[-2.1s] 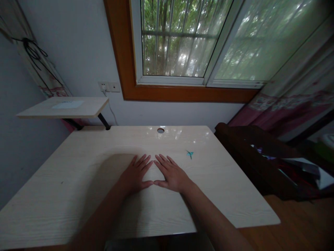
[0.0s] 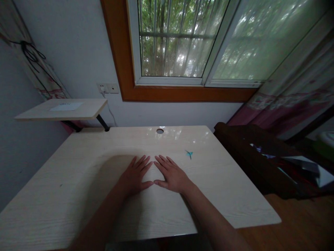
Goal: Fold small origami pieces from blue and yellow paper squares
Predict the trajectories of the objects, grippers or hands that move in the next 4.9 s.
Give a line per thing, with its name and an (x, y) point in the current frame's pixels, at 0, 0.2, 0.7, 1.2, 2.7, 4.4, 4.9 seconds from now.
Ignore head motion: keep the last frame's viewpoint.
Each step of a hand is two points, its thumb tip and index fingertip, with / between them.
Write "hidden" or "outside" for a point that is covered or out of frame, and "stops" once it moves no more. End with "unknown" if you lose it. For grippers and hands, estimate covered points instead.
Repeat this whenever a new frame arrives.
left hand: (152, 184)/(154, 164) (151, 182)/(154, 164) (145, 173)/(149, 167) (142, 169)/(146, 166) stops
right hand: (157, 184)/(155, 163) (158, 181)/(155, 163) (171, 161)/(167, 161) (193, 151)/(191, 150) (195, 153)/(193, 154) (295, 175)/(290, 176) unknown

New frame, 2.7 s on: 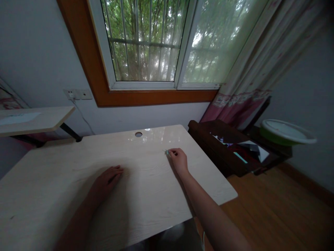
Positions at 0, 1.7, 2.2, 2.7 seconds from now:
right hand: (170, 151)/(169, 152) (244, 156)/(241, 158) unknown

